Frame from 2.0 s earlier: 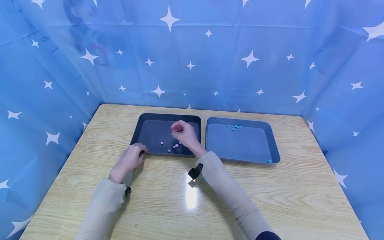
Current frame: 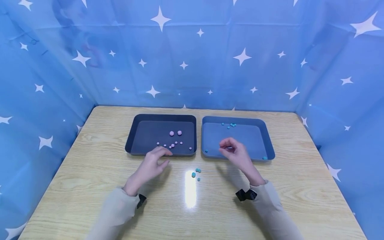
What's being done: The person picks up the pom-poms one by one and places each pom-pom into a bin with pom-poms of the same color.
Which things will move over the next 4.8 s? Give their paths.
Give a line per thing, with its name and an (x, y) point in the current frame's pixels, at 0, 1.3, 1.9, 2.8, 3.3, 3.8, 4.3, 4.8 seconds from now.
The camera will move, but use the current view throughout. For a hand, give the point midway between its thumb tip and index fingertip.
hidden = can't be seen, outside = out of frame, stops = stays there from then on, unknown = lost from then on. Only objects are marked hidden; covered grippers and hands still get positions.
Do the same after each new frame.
large teal pom-pom: (193, 175) (193, 175) (194, 175) (194, 176) (198, 168) (209, 155) (216, 145) (224, 137)
left hand: (175, 158) (205, 175) (201, 176) (200, 177) (205, 169) (215, 155) (222, 145) (231, 136)
right hand: (224, 147) (252, 157) (255, 159) stops

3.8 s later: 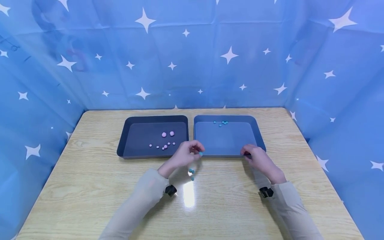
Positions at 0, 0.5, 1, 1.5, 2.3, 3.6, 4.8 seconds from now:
large teal pom-pom: (201, 154) (208, 144) (215, 135) (219, 130) (224, 152) stops
left hand: (206, 154) (214, 143) (221, 134) (225, 128) (227, 127) (203, 153) (200, 169)

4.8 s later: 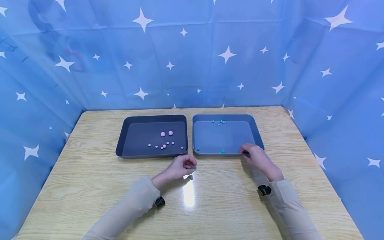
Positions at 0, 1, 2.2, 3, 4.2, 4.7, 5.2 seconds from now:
small teal pom-pom: hidden (193, 170) (192, 170) (195, 162) (208, 136) (213, 127) (218, 121)
left hand: (198, 168) (196, 169) (195, 168) (200, 164) (213, 135) (219, 126) (224, 118)

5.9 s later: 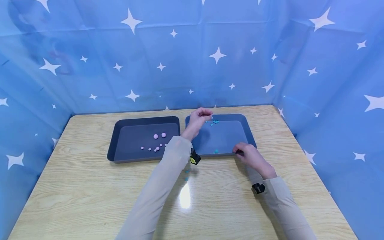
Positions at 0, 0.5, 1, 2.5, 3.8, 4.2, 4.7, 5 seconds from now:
small teal pom-pom: (211, 119) (246, 140) stops
left hand: (217, 114) (216, 115) (214, 118) (195, 156) (194, 171) stops

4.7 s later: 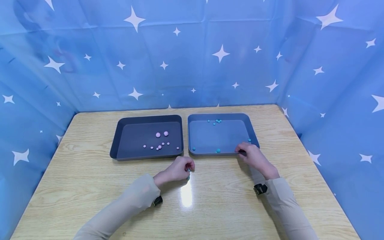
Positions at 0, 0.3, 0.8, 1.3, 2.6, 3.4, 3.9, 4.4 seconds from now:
small teal pom-pom: (188, 171) (188, 169) (193, 160) (202, 143) (214, 127) (219, 148) stops
left hand: (194, 171) (194, 170) (200, 161) (208, 142) (220, 124) (217, 125) (211, 134) (208, 147)

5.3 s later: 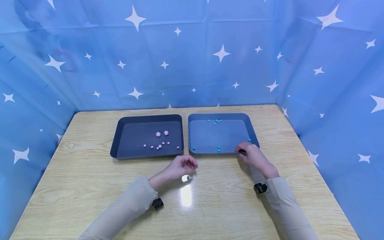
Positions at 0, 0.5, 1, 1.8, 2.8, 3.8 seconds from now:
small teal pom-pom: (188, 178) (188, 178) (188, 178) (190, 176) (196, 158) hidden
left hand: (199, 169) (198, 175) (195, 177) (194, 177) (203, 160) unknown

